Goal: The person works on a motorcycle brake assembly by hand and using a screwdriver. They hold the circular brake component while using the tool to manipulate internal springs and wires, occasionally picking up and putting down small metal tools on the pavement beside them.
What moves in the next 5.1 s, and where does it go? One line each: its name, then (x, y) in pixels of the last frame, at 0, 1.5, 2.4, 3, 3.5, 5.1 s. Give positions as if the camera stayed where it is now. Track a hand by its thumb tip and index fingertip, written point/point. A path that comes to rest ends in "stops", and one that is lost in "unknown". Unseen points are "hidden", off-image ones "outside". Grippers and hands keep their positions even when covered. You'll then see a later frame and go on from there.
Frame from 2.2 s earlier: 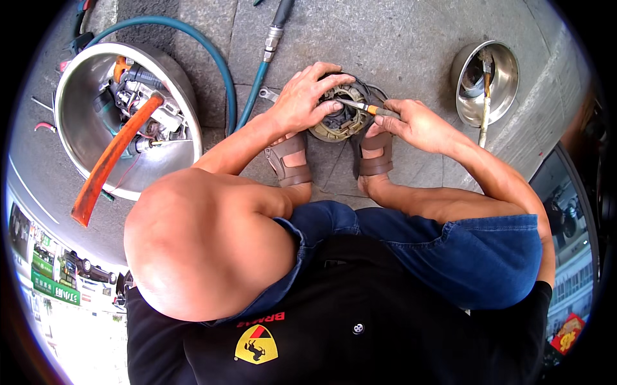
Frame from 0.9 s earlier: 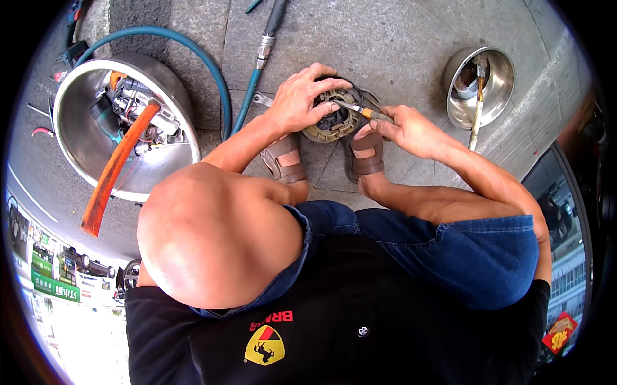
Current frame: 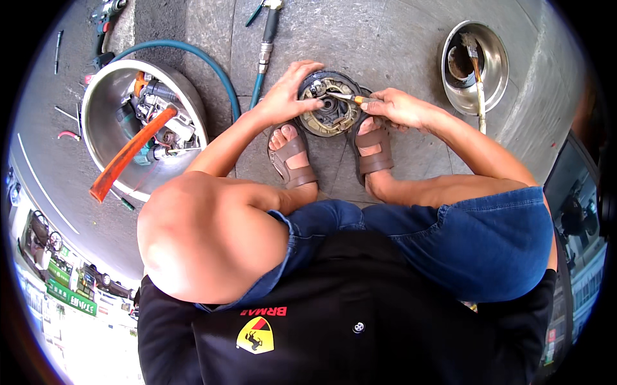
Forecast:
round drum brake assembly: (329, 104) (344, 54) (248, 169) (264, 166) (198, 157) (172, 184)
orange-handled needle-nose pliers: (359, 99) (451, 84) (312, 116) (332, 112) (278, 120) (244, 165)
left hand: (320, 105)/(323, 67) (315, 84)/(328, 4) (230, 191)/(210, 148) (252, 186)/(232, 128) (149, 223)/(148, 98) (171, 233)/(120, 140)
right hand: (363, 107)/(365, 114) (457, 117)/(427, 92) (346, 161)/(316, 119) (356, 153)/(331, 115) (324, 185)/(289, 146) (302, 220)/(281, 174)

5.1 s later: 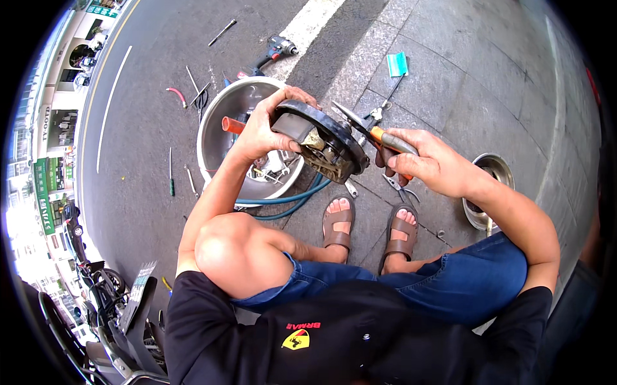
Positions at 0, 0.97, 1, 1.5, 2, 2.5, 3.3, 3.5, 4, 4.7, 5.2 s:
round drum brake assembly: (320, 140) (330, 133) (330, 133) (328, 136) (327, 138) (380, 131) (392, 172) (383, 177) (383, 183) stops
orange-handled needle-nose pliers: (376, 135) (380, 128) (381, 128) (377, 131) (377, 136) (411, 137) (409, 193) (404, 197) (404, 203) stops
left hand: (299, 157)/(308, 106) (312, 123)/(315, 86) (313, 123)/(317, 88) (301, 119)/(310, 100) (306, 120)/(316, 103) (345, 122)/(345, 110) (395, 188)/(388, 160) (388, 195)/(379, 167) (386, 206)/(377, 175) stops
right hand: (388, 161)/(379, 156) (394, 148)/(386, 152) (394, 148)/(386, 153) (391, 151)/(376, 153) (390, 152)/(380, 158) (411, 145)/(406, 152) (408, 198)/(402, 196) (401, 206)/(397, 203) (404, 211)/(397, 210) stops

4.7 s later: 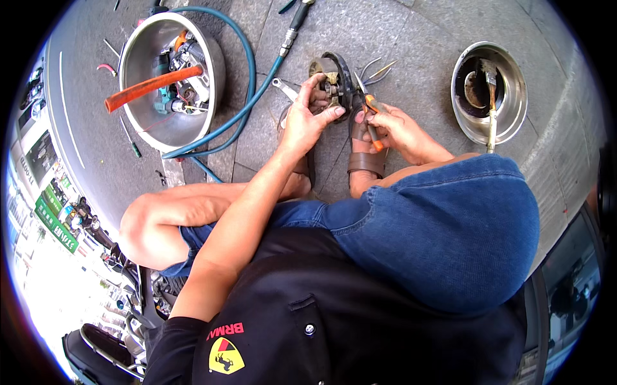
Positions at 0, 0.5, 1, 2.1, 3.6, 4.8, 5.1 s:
orange-handled needle-nose pliers: (369, 103) (368, 103) (365, 107) (371, 103) (374, 110) (375, 108) (379, 113)
left hand: (341, 111)/(321, 75) (342, 112)/(320, 74) (344, 111)/(323, 75) (349, 110)/(327, 75) (350, 114)/(331, 76) (356, 109)/(330, 81) (356, 109)/(332, 82)
right hand: (368, 116)/(358, 116) (365, 118)/(359, 118) (362, 124)/(360, 123) (375, 116)/(365, 115) (370, 126)/(363, 118) (372, 125)/(367, 119) (378, 128)/(373, 125)

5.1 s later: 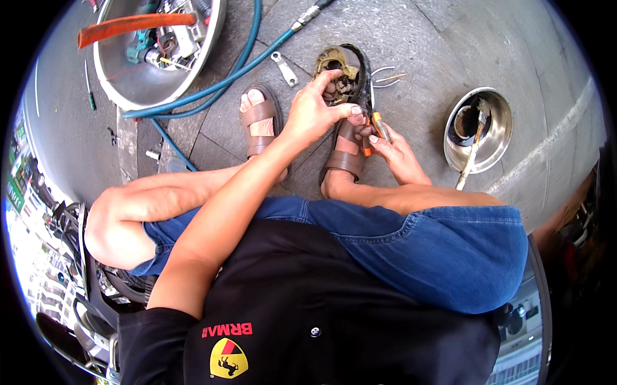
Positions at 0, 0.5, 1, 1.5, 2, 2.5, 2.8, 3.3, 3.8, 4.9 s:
round drum brake assembly: (343, 76) (342, 76) (344, 75) (342, 75) (343, 74) (340, 70) (303, 61) (328, 72) (341, 76) (342, 76)
orange-handled needle-nose pliers: (374, 118) (371, 119) (373, 118) (376, 118) (394, 110) (401, 108) stops
thin blue-handled screwdriver: (388, 78) (388, 78) (388, 78) (388, 78) (388, 78) (379, 49) (372, 49) (374, 51) (405, 48) (379, 40)
left hand: (355, 109)/(336, 73) (356, 110)/(332, 67) (358, 109)/(333, 72) (361, 107)/(332, 67) (359, 106)/(332, 67) (354, 100)/(330, 73) (272, 48)/(284, 46) (333, 86)/(319, 63) (359, 109)/(334, 77) (355, 111)/(332, 68)
right hand: (372, 134)/(364, 128) (362, 133)/(354, 119) (365, 132)/(357, 121) (369, 132)/(358, 120) (387, 121)/(393, 114) (387, 54)/(384, 40) (383, 47)/(381, 41) (386, 55)/(388, 53) (394, 64)/(394, 52) (378, 60)/(375, 47)

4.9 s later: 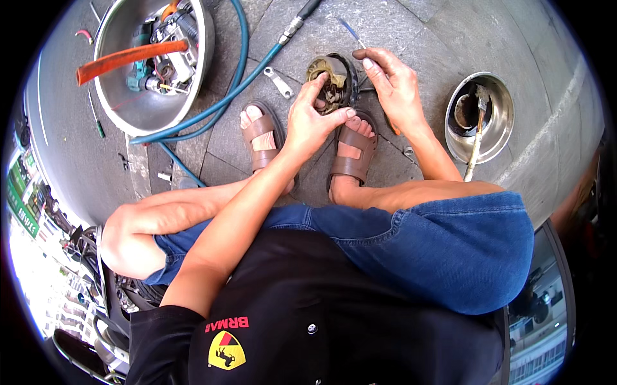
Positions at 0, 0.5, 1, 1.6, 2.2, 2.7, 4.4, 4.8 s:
thin blue-handled screwdriver: (361, 42) (373, 60) (364, 84) (365, 83) (361, 82) (396, 70) (375, 103) (365, 114)
right hand: (364, 62)/(359, 50) (376, 73)/(376, 70) (360, 93)/(353, 93) (359, 91)/(352, 95) (360, 90)/(351, 97) (394, 79)/(382, 93) (356, 104)/(358, 97) (351, 112)/(350, 101)

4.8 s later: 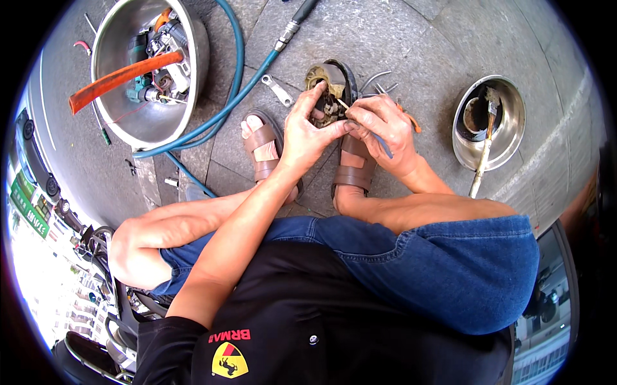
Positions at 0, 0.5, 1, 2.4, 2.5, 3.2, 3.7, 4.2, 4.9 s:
round drum brake assembly: (331, 91) (332, 91) (333, 92) (334, 95) (334, 94) (335, 95) (334, 100) (332, 103) (342, 113)
thin blue-handled screwdriver: (366, 127) (376, 113) (370, 112) (330, 60) (330, 59) (327, 60) (326, 60) (329, 58) (379, 80)
left hand: (352, 126)/(322, 84) (354, 128)/(323, 86) (354, 127)/(324, 85) (354, 125)/(327, 83) (354, 125)/(327, 84) (350, 124)/(326, 73) (344, 127)/(325, 71) (322, 108)/(340, 66) (347, 112)/(347, 80)
right hand: (353, 123)/(352, 112) (359, 111)/(360, 105) (356, 111)/(356, 100) (321, 76)/(328, 68) (321, 75)/(328, 67) (319, 76)/(325, 69) (319, 77)/(323, 67) (320, 76)/(318, 65) (366, 84)/(365, 79)

